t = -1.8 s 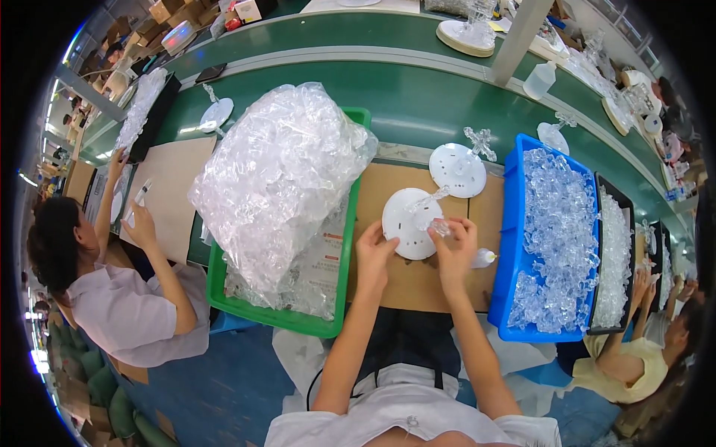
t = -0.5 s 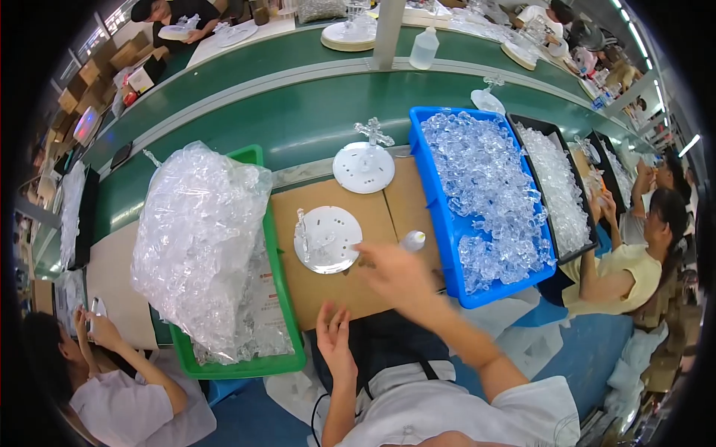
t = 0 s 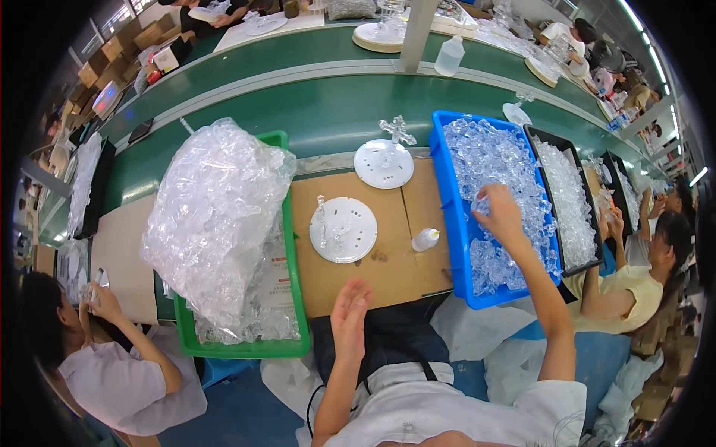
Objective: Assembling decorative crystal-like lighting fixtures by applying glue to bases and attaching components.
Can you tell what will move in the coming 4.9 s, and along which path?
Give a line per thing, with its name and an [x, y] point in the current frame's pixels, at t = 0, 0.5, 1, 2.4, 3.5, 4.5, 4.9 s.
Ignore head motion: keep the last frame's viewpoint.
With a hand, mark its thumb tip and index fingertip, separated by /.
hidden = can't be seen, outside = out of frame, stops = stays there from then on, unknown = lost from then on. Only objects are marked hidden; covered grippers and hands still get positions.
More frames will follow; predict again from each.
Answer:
small glue bottle with yellow nozzle: [425, 239] [425, 239] [425, 239] [425, 239] [423, 233] [395, 262] [394, 262]
small clear crystal ornament: [480, 206] [391, 268] [373, 232] [367, 230] [376, 230] stops
left hand: [361, 297]/[354, 279] [391, 275]/[384, 250] [349, 279]/[344, 263] [361, 265]/[352, 248] [360, 255]/[351, 244] [359, 258]/[349, 246] [341, 278]/[333, 260]
right hand: [477, 211]/[483, 201] [401, 290]/[407, 264] [373, 237]/[377, 225] [366, 235]/[371, 219] [412, 247]/[435, 231] [393, 275]/[400, 258] [392, 275]/[399, 259]

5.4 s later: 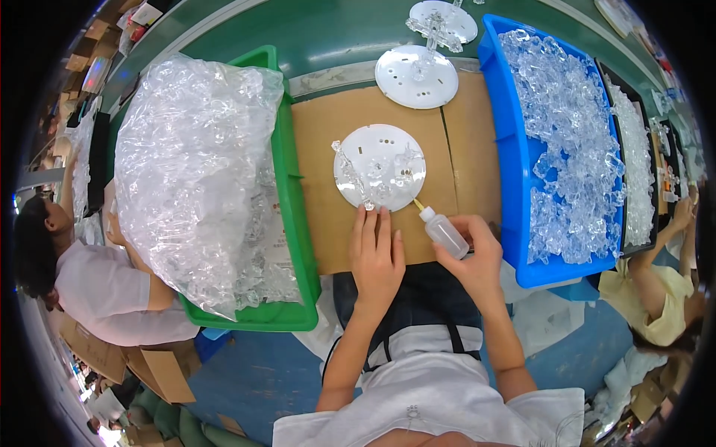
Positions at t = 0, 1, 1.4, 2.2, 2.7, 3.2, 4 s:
small glue bottle with yellow nozzle: [443, 232] [443, 233] [434, 235] [436, 236] [433, 239] [465, 210] [471, 179]
left hand: [395, 233]/[387, 208] [411, 221]/[406, 185] [380, 210]/[366, 187] [380, 203]/[371, 186] [384, 202]/[372, 183] [380, 204]/[371, 186] [358, 218]/[354, 202]
right hand: [440, 242]/[451, 222] [438, 244]/[449, 226] [432, 245]/[442, 226] [432, 247]/[440, 228] [430, 250]/[438, 231] [450, 223]/[471, 193] [353, 178]/[360, 155]

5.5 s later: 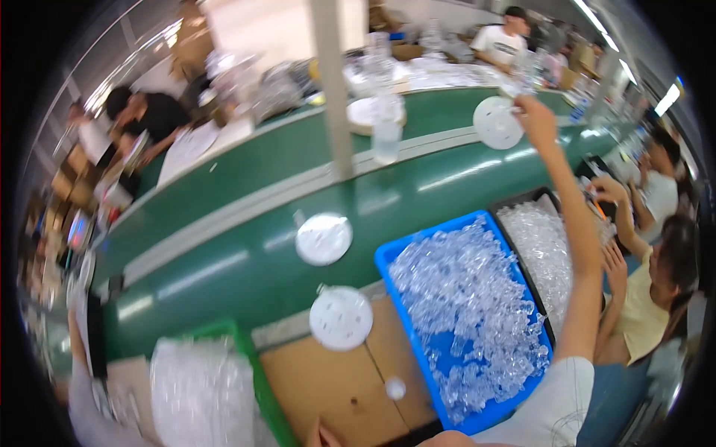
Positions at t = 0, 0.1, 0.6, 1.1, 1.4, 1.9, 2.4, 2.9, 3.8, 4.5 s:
white round base with clear cross: [499, 122] [472, 121] [314, 406] stops
left hand: [322, 427]/[315, 419] [325, 423]/[322, 414] [274, 434]/[261, 420] [273, 425]/[260, 408] [274, 432]/[263, 414] outside outside outside outside outside
right hand: [520, 111]/[519, 107] [515, 108]/[517, 96] [311, 385]/[303, 378] [384, 446]/[369, 440] [434, 423]/[425, 415] outside/[366, 445] [279, 428]/[273, 422] [284, 421]/[281, 416] [575, 284]/[571, 277] [589, 271]/[590, 262]

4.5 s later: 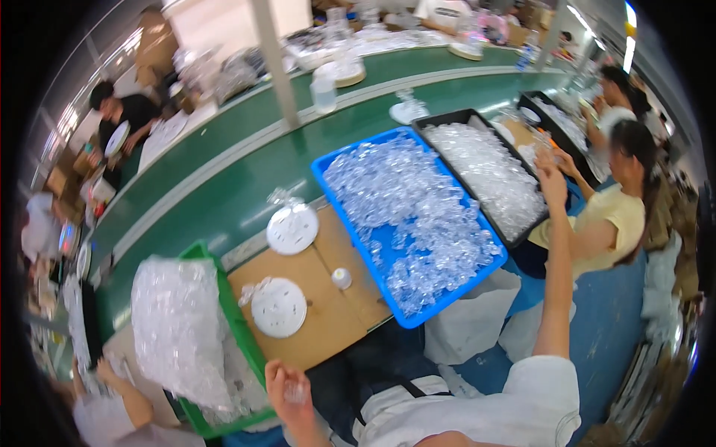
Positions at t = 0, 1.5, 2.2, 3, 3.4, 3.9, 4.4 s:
white round base with clear cross: [279, 307] [302, 316] [300, 311] stops
clear crystal figurine: [294, 390] [320, 313] [306, 312] [293, 323] stops
small clear crystal ornament: hidden hidden hidden [405, 235] [399, 242] [380, 280] [319, 313]
left hand: [278, 370]/[280, 356] [320, 339]/[308, 327] [321, 337]/[310, 325] [313, 369]/[315, 359] [319, 370]/[321, 358] [341, 359]/[334, 345] [321, 339]/[315, 329]
right hand: [541, 175]/[541, 168] [315, 320]/[317, 306] [298, 324]/[309, 311] [411, 229]/[403, 220] [407, 246]/[400, 232] [396, 280]/[390, 267] [327, 315]/[331, 303]

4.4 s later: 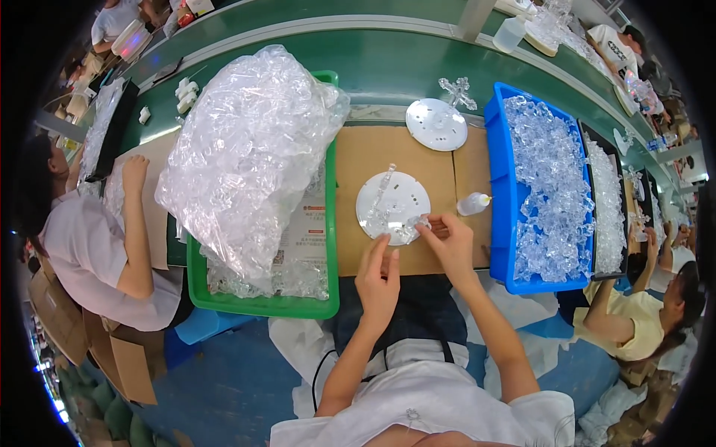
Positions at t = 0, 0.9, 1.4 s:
small glue bottle with yellow nozzle: [472, 203] [473, 204] [442, 270]
left hand: [398, 253]/[395, 238] [393, 243]/[393, 225] [387, 239]/[384, 220]
right hand: [419, 230]/[427, 221] [454, 222]/[485, 207] [430, 284]/[446, 260]

